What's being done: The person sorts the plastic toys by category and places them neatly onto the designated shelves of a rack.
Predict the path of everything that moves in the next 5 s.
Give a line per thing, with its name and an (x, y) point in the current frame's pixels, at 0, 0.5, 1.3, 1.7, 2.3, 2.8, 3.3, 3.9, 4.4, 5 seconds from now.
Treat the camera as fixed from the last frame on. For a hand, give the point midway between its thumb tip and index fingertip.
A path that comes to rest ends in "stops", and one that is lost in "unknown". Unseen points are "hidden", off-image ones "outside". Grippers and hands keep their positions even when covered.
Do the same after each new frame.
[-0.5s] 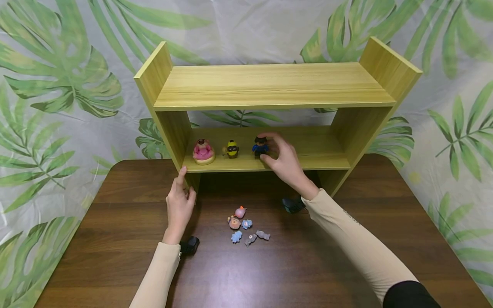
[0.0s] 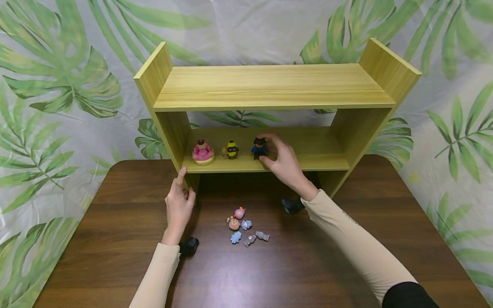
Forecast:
right hand: (262, 147) (262, 147) (275, 153) (277, 163) (276, 183) (265, 208) (263, 225) (261, 232) (263, 234) (265, 229)

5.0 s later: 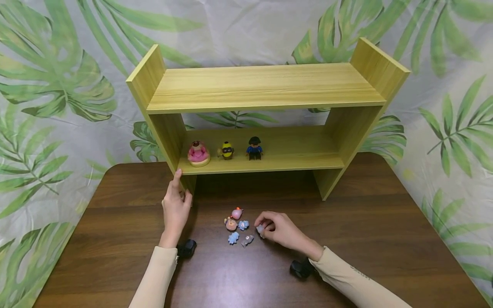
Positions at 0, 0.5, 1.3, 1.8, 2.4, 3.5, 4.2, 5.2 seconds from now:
small gray animal figurine: (260, 229) (261, 224) (265, 209) (273, 196) (276, 184) (283, 163) (284, 155) (283, 153)
right hand: (262, 228) (262, 222) (266, 209) (271, 196) (275, 185) (286, 162) (286, 154) (283, 152)

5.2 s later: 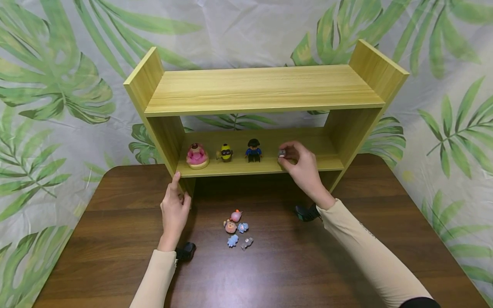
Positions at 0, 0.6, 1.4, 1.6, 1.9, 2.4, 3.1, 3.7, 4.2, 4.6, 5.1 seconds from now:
right hand: (282, 153) (286, 155) (294, 166) (293, 170) (288, 178) (278, 195) (262, 223) (253, 237) (250, 240) (250, 241) (252, 235)

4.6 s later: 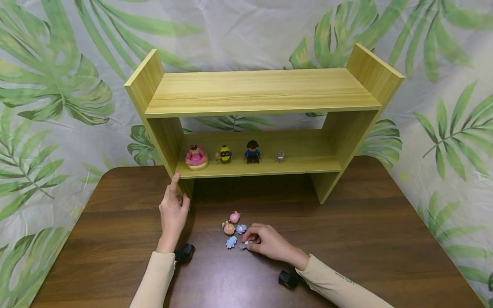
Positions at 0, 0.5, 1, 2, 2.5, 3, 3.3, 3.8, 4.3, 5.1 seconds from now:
small gray animal figurine with white belly: (246, 245) (247, 239) (257, 227) (273, 208) (281, 199) (290, 185) (296, 178) (303, 167) (307, 160) (308, 155)
right hand: (248, 242) (251, 237) (258, 226) (273, 206) (281, 196) (291, 183) (298, 176) (304, 165) (308, 158) (309, 153)

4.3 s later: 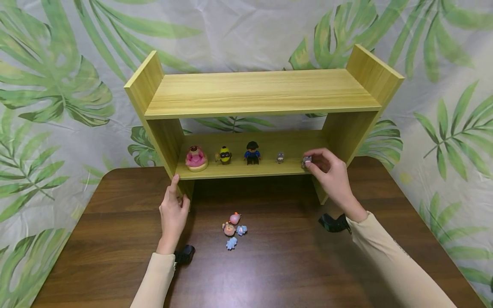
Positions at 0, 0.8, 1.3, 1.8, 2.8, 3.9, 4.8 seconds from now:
right hand: (308, 159) (309, 154) (310, 154) (315, 154) (303, 174) (269, 203) (253, 217)

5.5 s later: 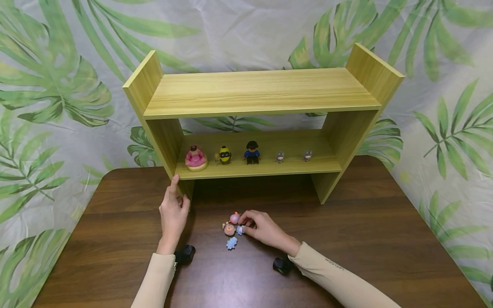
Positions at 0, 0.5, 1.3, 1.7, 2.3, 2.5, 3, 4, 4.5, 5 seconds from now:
light blue spiky figurine: (240, 230) (241, 233) (245, 227) (248, 222) (249, 206) (250, 201) (251, 190) (251, 178) (248, 169) (241, 158)
right hand: (244, 226) (245, 232) (246, 226) (248, 221) (250, 205) (251, 201) (253, 191) (252, 178) (250, 169) (244, 159)

